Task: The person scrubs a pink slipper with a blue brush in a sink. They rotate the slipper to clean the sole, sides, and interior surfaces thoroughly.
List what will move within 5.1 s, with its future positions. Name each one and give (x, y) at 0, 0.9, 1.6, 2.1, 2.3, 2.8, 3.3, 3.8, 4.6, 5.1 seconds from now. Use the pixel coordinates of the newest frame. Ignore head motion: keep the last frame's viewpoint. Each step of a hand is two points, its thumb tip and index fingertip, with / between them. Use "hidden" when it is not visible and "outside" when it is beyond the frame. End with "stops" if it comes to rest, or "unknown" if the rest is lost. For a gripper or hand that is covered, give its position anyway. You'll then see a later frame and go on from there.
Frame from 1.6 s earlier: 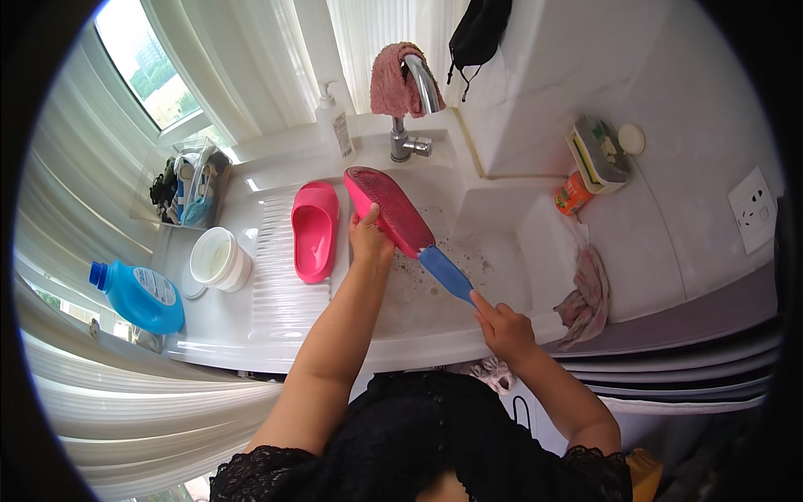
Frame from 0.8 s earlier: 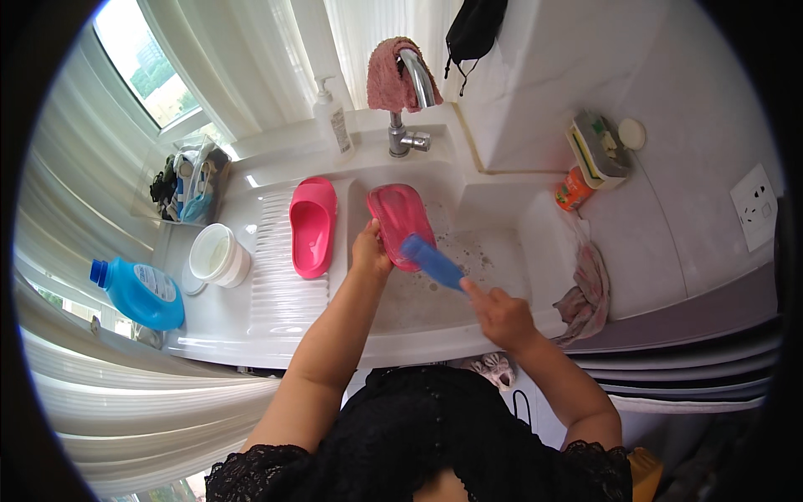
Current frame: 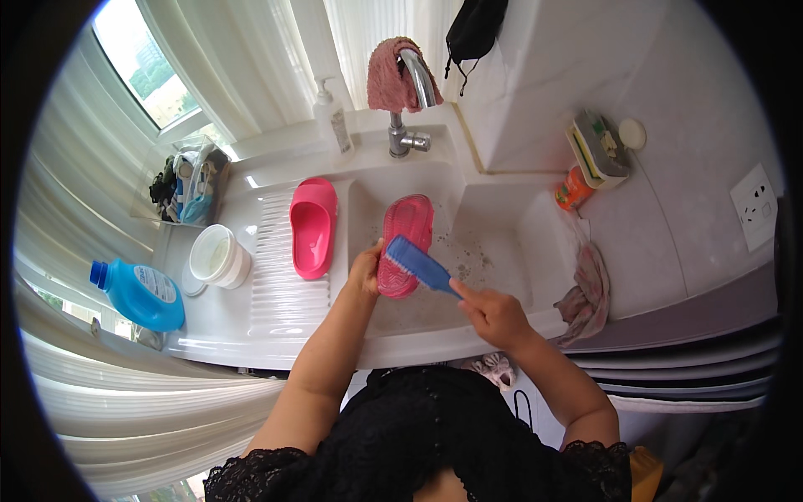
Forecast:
pink slipper: (405, 243) (402, 246) (404, 251) (398, 250) (403, 245) (387, 245) (393, 243) (402, 249) (412, 243) (398, 214)
blue scrub brush: (422, 266) (421, 251) (405, 248) (407, 235) (438, 206) (410, 236) (407, 264) (429, 242) (401, 251) (426, 251)
left hand: (383, 239)/(396, 238) (379, 241)/(394, 239) (388, 239)/(408, 251) (378, 238)/(403, 255) (382, 235)/(408, 255) (373, 235)/(403, 244) (374, 236)/(403, 246) (379, 239)/(407, 254) (377, 237)/(416, 245) (392, 222)/(409, 224)
right hand: (465, 304)/(455, 281) (458, 289)/(451, 265) (449, 282)/(442, 259) (445, 283)/(439, 258) (463, 248)/(461, 226) (444, 281)/(441, 255) (446, 310)/(441, 284) (459, 289)/(455, 262) (439, 293)/(432, 267) (468, 300)/(462, 274)

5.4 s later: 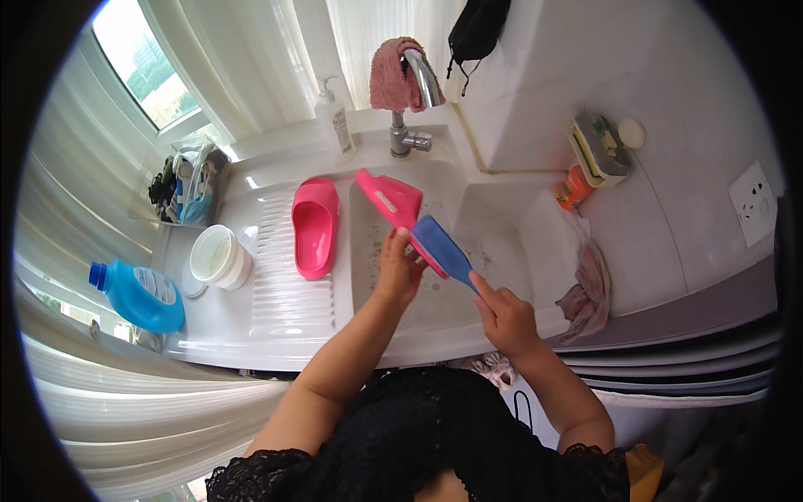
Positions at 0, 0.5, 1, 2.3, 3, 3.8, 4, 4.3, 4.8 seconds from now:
pink slipper: (400, 217) (419, 233) (411, 231) (410, 243) (415, 237) (420, 257) (412, 252) stops
blue scrub brush: (444, 251) (435, 211) (428, 238) (435, 277) (442, 251) (469, 204) (413, 248) (430, 237) (423, 238)
left hand: (401, 229)/(407, 222) (430, 247)/(421, 238) (414, 243)/(407, 235) (394, 228)/(419, 228) (401, 243)/(414, 246) (405, 260)/(415, 255) (399, 261)/(411, 256) stops
right hand: (478, 301)/(475, 275) (463, 271)/(463, 241) (459, 291)/(457, 263) (489, 298)/(474, 284) (486, 288)/(479, 267) (486, 261)/(483, 233) (469, 283)/(460, 256) stops

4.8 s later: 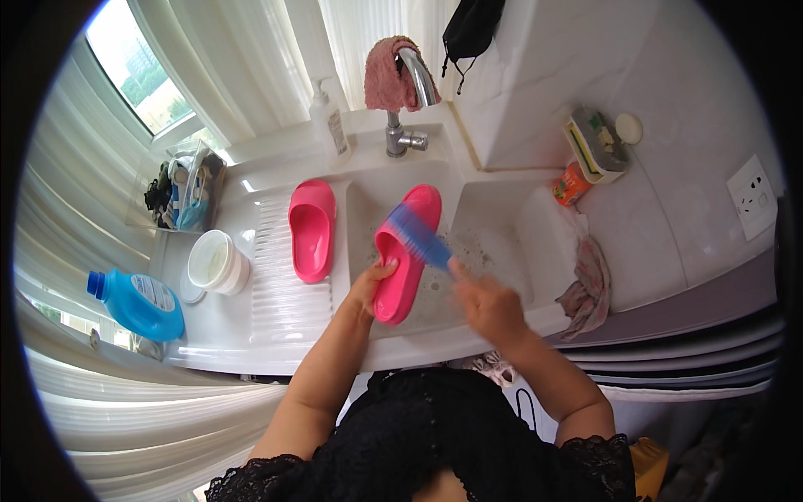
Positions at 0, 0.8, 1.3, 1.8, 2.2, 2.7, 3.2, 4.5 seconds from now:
pink slipper: (406, 252) (420, 244) (412, 245) (422, 235) (426, 236) (423, 236) (407, 242) (407, 266)
blue scrub brush: (422, 238) (458, 221) (432, 235) (420, 249) (418, 250) (432, 234) (460, 229) (442, 258)
left hand: (398, 262)/(406, 252) (406, 259)/(385, 226) (403, 262)/(381, 228) (406, 264)/(388, 229) (412, 268)/(396, 247) (402, 263)/(394, 246) (378, 259)/(379, 242) (403, 270)/(390, 273)
right hand: (465, 285)/(460, 257) (476, 276)/(474, 250) (465, 286)/(461, 260) (465, 290)/(459, 262) (466, 293)/(457, 267) (471, 287)/(466, 261) (492, 290)/(487, 261) (467, 286)/(465, 278)

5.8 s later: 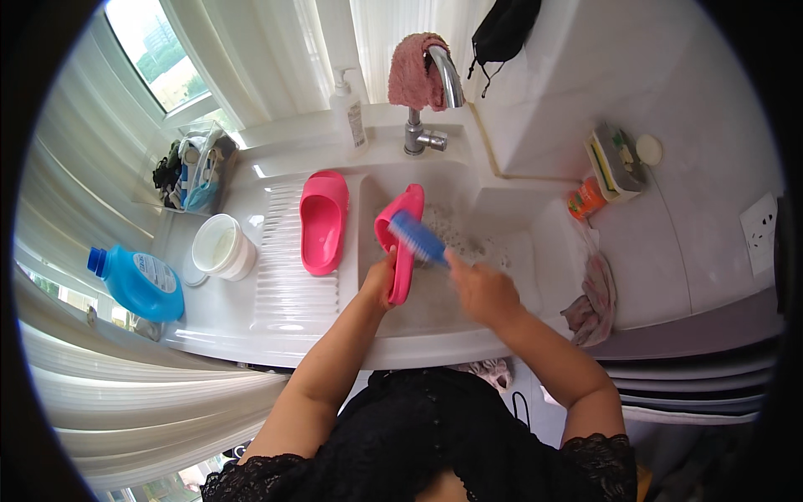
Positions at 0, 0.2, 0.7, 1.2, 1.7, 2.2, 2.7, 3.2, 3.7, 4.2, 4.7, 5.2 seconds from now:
pink slipper: (401, 241) (404, 243) (401, 245) (399, 245) (395, 245) (421, 244) (385, 229) (401, 229) (383, 234) (425, 243) (397, 237) (418, 243)
blue scrub brush: (420, 240) (413, 233) (465, 239) (437, 316) (408, 256) (419, 207) (409, 258) (414, 315) (457, 275) (422, 205) (449, 246) (441, 223)
left hand: (395, 246)/(410, 258) (398, 247)/(412, 258) (390, 249)/(396, 254) (394, 255)/(377, 250) (400, 256)/(393, 245) (422, 266)/(408, 250) (390, 254)/(374, 237) (394, 251)/(379, 234) (391, 253)/(373, 239) (425, 263)/(411, 244) (404, 257)/(389, 238) (416, 264)/(404, 242)
right hand: (464, 269)/(457, 247) (456, 270)/(450, 250) (488, 268)/(484, 254) (471, 315)/(460, 312) (439, 287)/(436, 269) (431, 261)/(435, 241) (442, 288)/(436, 269) (440, 321)/(435, 315) (486, 296)/(478, 284) (434, 262)/(436, 242) (475, 290)/(472, 266) (457, 275)/(456, 252)

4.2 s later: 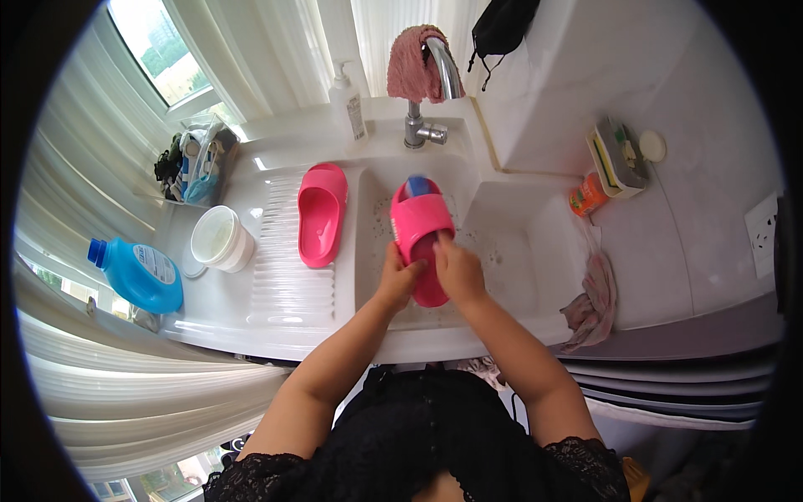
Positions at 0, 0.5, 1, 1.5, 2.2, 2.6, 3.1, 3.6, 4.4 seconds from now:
pink slipper: (423, 237) (395, 230) (417, 237) (423, 244) (412, 236) (404, 234) (404, 238) (421, 247) (421, 241)
blue scrub brush: (420, 198) (446, 240) (439, 217) (444, 205) (447, 216) (440, 219) (440, 236) (455, 205) (424, 229)
left hand: (423, 257)/(409, 237) (402, 250)/(388, 231) (414, 258)/(402, 235) (414, 262)/(402, 239) (410, 254)/(403, 232) (406, 250)/(401, 232) (408, 254)/(406, 235) (414, 256)/(415, 240) (421, 261)/(410, 240)
right hand: (432, 256)/(434, 236) (472, 285)/(469, 261) (454, 269)/(454, 246) (460, 261)/(456, 234) (464, 271)/(464, 245) (455, 266)/(458, 245) (454, 273)/(457, 253) (459, 254)/(461, 238) (434, 266)/(436, 249)

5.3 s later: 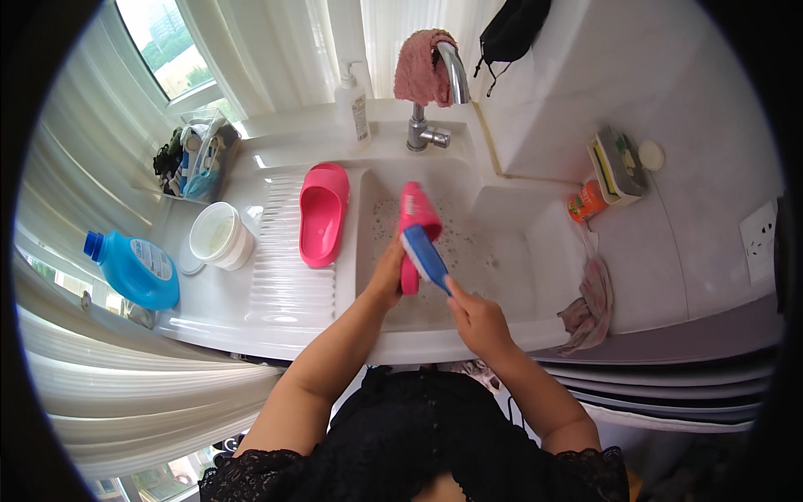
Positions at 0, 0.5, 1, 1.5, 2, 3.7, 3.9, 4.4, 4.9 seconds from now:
pink slipper: (418, 233) (424, 247) (429, 280) (422, 292) (424, 290) (411, 282) (411, 273) (400, 262) (403, 260)
blue scrub brush: (427, 259) (452, 218) (445, 260) (417, 277) (440, 271) (431, 267) (435, 259) (405, 272) (418, 262)
left hand: (405, 238)/(412, 231) (431, 275)/(403, 233) (426, 310)/(407, 282) (423, 318)/(400, 293) (425, 318)/(403, 281) (410, 283)/(405, 278) (402, 271)/(401, 271) (385, 258)/(391, 261) (385, 254)/(393, 256)
right hand: (455, 297)/(452, 275) (461, 267)/(461, 244) (454, 285)/(452, 277) (441, 293)/(442, 288) (451, 289)/(450, 285) (449, 289)/(448, 280) (444, 288)/(444, 280) (435, 295)/(436, 290) (437, 294)/(435, 278)

